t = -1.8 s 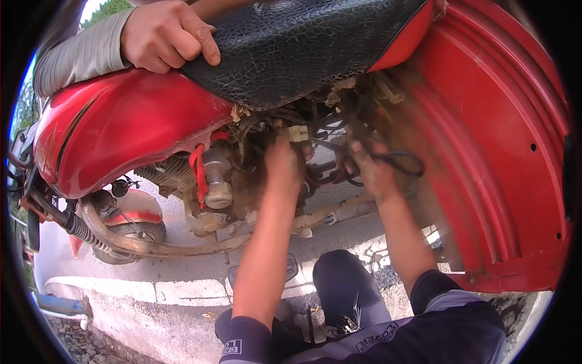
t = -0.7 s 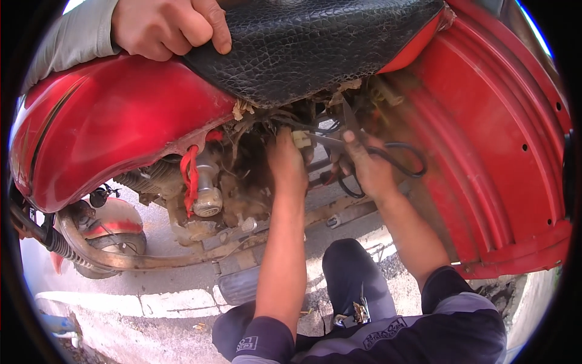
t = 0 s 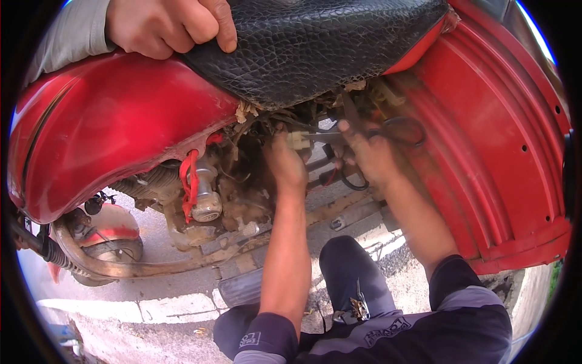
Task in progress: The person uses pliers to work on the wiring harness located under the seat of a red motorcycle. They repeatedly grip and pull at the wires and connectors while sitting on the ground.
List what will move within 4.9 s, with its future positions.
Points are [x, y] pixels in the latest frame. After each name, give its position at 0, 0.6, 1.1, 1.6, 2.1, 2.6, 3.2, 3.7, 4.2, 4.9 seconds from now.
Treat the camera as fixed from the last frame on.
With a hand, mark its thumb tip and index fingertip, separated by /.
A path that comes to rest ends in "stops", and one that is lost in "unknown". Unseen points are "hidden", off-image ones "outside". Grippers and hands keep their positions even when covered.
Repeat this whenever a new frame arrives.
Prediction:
large black-handled scissors: [355, 138] [353, 146] [352, 142] [358, 147] [353, 149] [354, 148] [349, 152] [354, 154] [358, 149] [363, 142]
left hand: [278, 127]/[293, 125] [277, 126]/[297, 125] [275, 124]/[293, 127] [275, 124]/[298, 129] [273, 123]/[293, 125] [265, 127]/[289, 127] [320, 145]/[313, 132] [324, 141]/[310, 130] [307, 138]/[313, 130] [279, 137]/[298, 130]
right hand: [341, 120]/[338, 142] [337, 132]/[336, 152] [338, 126]/[333, 144] [345, 133]/[340, 153] [336, 134]/[338, 152] [341, 131]/[335, 147] [335, 151]/[333, 152] [372, 189]/[388, 149] [354, 183]/[388, 147] [390, 155]/[392, 133]

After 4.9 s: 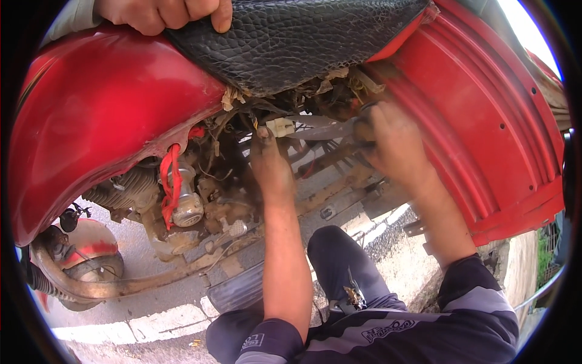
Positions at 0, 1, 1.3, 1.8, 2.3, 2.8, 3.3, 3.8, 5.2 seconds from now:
left hand: [260, 130]/[279, 122] [265, 124]/[275, 129] [261, 121]/[271, 123] [266, 124]/[273, 124] [266, 124]/[270, 123] [271, 126]/[274, 125] [271, 126]/[275, 125] [268, 125]/[271, 126] [275, 130]/[273, 123]
right hand: [371, 142]/[373, 120] [367, 128]/[368, 108] [372, 132]/[371, 115] [359, 137]/[362, 112] [362, 145]/[366, 115] [364, 144]/[369, 117] [360, 144]/[366, 123] stops

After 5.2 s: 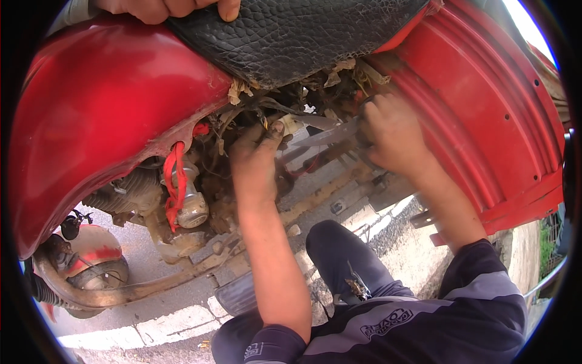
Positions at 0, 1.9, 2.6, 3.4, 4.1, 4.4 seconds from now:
large black-handled scissors: [346, 129] [346, 127] [343, 127] [319, 130] [344, 128] [342, 127]
white plastic wiring connector: [289, 125] [291, 124] [288, 124] [277, 127] [284, 123] [285, 123]
right hand: [371, 139]/[372, 115] [372, 130]/[371, 117] [364, 130]/[365, 107] [337, 144]/[350, 119] [371, 142]/[375, 114] [364, 139]/[370, 115]

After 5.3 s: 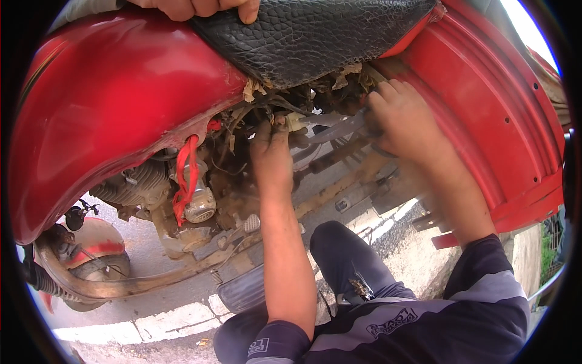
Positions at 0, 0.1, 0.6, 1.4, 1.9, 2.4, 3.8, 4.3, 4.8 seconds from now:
large black-handled scissors: [351, 123] [352, 121] [351, 116] [360, 117] [354, 121] [348, 121] [357, 124] [358, 123] [368, 150]
left hand: [280, 118]/[289, 117] [280, 117]/[290, 118] [281, 117]/[287, 124] [278, 122]/[285, 114] [283, 130]/[289, 120] [281, 130]/[288, 120] [280, 122]/[289, 117] [271, 117]/[284, 115] [280, 120]/[285, 120]
right hand: [383, 127]/[380, 104] [383, 125]/[380, 103] [382, 101]/[376, 90] [389, 125]/[392, 104] [381, 130]/[384, 111] [373, 129]/[374, 108] [390, 130]/[385, 108] [381, 134]/[388, 114] [376, 163]/[389, 149]

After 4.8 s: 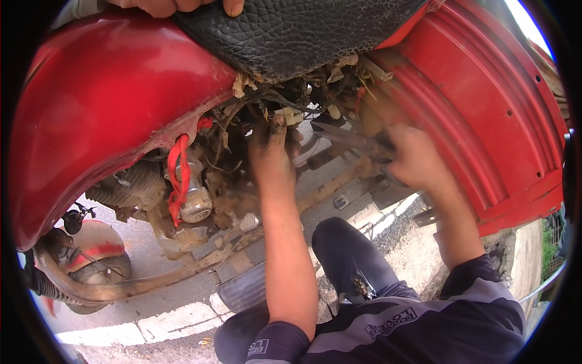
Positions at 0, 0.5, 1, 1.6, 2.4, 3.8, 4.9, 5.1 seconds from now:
large black-handled scissors: [368, 145] [355, 143] [350, 121] [351, 119] [353, 112] [357, 115] [351, 108] [351, 108]
left hand: [277, 115]/[282, 116] [271, 111]/[279, 108] [269, 111]/[274, 107] [271, 109]/[279, 115] [272, 114]/[275, 113] [271, 107]/[284, 125] [278, 122]/[285, 114] [275, 122]/[284, 113]
right hand: [377, 159]/[390, 144] [366, 155]/[375, 136] [373, 137]/[378, 110] [379, 128]/[378, 105] [388, 118]/[385, 99] [393, 117]/[389, 105] [386, 105]/[383, 96] [387, 103]/[384, 94]

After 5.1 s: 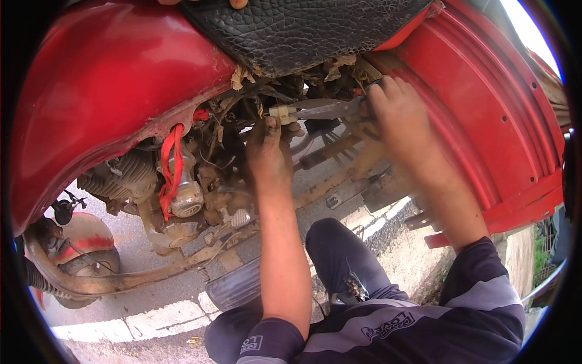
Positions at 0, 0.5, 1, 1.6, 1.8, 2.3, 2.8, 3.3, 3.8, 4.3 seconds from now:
large black-handled scissors: [346, 108] [347, 107] [348, 117] [350, 118] [345, 119] [353, 127] [339, 123] [339, 112] [345, 116] [330, 125]
white plastic wiring connector: [283, 115] [283, 115] [285, 116] [289, 115] [284, 115] [288, 117] [277, 114] [279, 114] [283, 115] [271, 110]
left hand: [270, 119]/[279, 111] [279, 117]/[284, 116] [282, 118]/[285, 116] [282, 115]/[286, 116] [281, 116]/[284, 116] [282, 117]/[283, 116] [257, 106]/[275, 113] [261, 111]/[271, 113] [264, 108]/[276, 112] [262, 105]/[264, 103]
right hand: [382, 105]/[379, 95] [380, 108]/[379, 103] [377, 125]/[373, 110] [372, 132]/[374, 120] [367, 132]/[372, 118] [372, 145]/[376, 137] [373, 133]/[373, 122] [371, 119]/[372, 107] [367, 138]/[378, 121] [356, 143]/[364, 127]

